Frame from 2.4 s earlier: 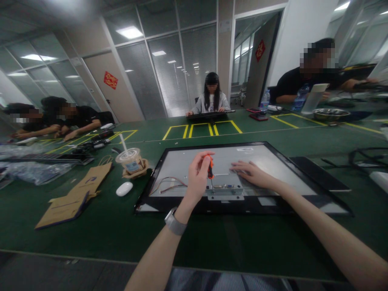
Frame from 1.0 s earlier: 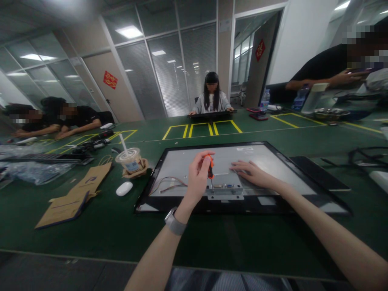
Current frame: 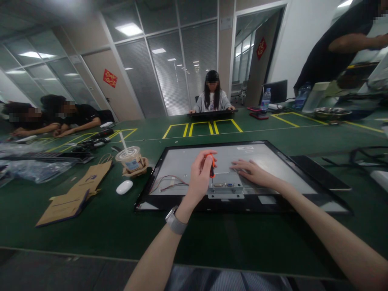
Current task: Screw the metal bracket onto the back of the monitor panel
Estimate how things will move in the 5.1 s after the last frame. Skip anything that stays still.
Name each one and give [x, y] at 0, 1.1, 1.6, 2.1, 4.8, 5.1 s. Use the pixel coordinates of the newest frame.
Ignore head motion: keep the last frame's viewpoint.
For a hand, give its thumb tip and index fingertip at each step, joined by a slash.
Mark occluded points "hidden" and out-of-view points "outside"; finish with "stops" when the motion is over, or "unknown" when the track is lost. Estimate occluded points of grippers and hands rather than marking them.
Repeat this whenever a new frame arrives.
left hand: [211, 156]/[216, 155] [202, 154]/[208, 154] [210, 157]/[209, 154] [207, 155]/[209, 158] [199, 152]/[206, 151] [204, 154]/[208, 153]

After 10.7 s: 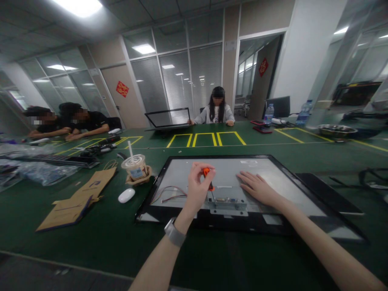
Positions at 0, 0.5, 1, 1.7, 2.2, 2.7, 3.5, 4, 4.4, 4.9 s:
left hand: [213, 170]/[215, 170] [215, 171]/[216, 169] [213, 170]/[213, 169] [206, 167]/[214, 166] [206, 168]/[213, 165] [214, 170]/[215, 168] [206, 167]/[212, 164] [213, 169]/[216, 168] stops

